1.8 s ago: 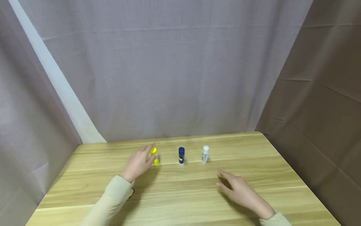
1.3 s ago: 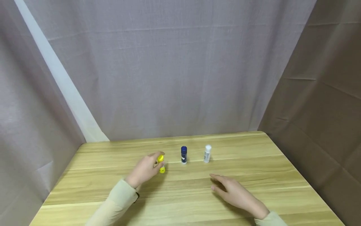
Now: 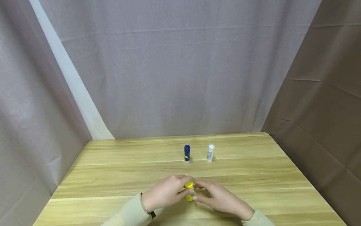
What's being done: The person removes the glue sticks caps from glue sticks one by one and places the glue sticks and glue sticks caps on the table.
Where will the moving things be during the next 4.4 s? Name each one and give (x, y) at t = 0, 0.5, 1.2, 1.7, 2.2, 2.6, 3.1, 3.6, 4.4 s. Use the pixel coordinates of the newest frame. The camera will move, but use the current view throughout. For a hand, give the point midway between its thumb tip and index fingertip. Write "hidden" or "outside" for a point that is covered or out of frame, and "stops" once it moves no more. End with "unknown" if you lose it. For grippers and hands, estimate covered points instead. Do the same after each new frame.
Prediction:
yellow glue stick cap: (189, 185) (193, 186) (191, 181) (188, 181) (191, 189) (188, 190) (188, 189) (187, 187) (182, 174)
left hand: (200, 186) (205, 187) (200, 185) (196, 186) (200, 190) (199, 192) (199, 193) (198, 192) (192, 177)
right hand: (198, 187) (197, 192) stops

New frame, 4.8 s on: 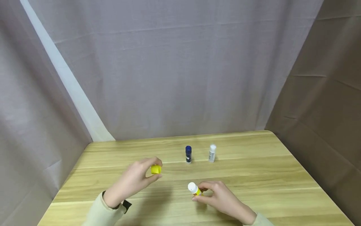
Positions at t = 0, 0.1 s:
yellow glue stick cap: (156, 169) (148, 168)
left hand: (168, 171) (160, 169)

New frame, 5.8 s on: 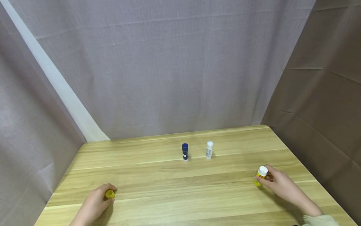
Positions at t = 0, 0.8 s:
right hand: (262, 176) (261, 168)

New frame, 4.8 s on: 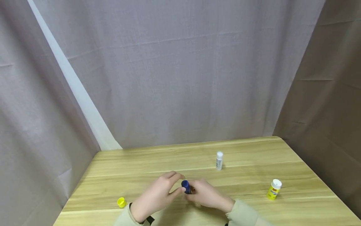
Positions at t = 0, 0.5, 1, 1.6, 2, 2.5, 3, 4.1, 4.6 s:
dark blue glue stick: (188, 191) (192, 202) (195, 206) (194, 210) (194, 211) (193, 212) (192, 210) hidden hidden
dark blue glue stick cap: (185, 185) (187, 199) (190, 204) (190, 207) (190, 207) (188, 209) (187, 206) (192, 217) (191, 216)
left hand: (191, 184) (200, 199) (199, 204) (200, 209) (200, 209) (199, 211) (198, 207) (202, 219) (201, 215)
right hand: (189, 193) (189, 203) (191, 207) (192, 212) (193, 213) (191, 214) (191, 214) (192, 217) (192, 217)

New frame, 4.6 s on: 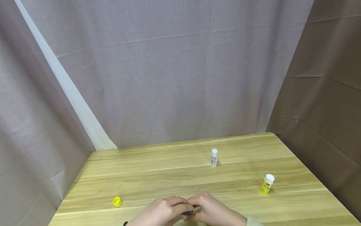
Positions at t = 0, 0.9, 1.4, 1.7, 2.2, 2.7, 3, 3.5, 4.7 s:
dark blue glue stick: hidden (188, 210) (192, 215) (192, 217) (192, 219) (190, 217) (189, 216) stops
dark blue glue stick cap: (186, 213) (182, 207) (186, 214) (185, 217) (184, 218) (182, 214) (181, 210) (177, 198) (144, 191)
left hand: (196, 212) (193, 211) (198, 215) (195, 216) (195, 219) (195, 215) (192, 213) (189, 202) (156, 193)
right hand: (187, 214) (187, 216) (188, 217) (188, 220) (189, 223) (189, 222) (190, 220) (190, 220) (193, 220)

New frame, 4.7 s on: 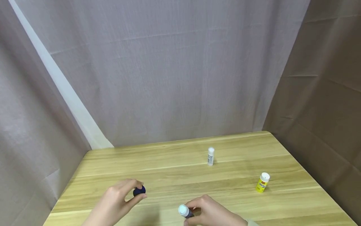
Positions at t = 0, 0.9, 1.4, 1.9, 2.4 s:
dark blue glue stick cap: (139, 191) (113, 198) (103, 211) (101, 218) (101, 218)
left hand: (152, 192) (125, 198) (116, 209) (114, 215) (114, 216)

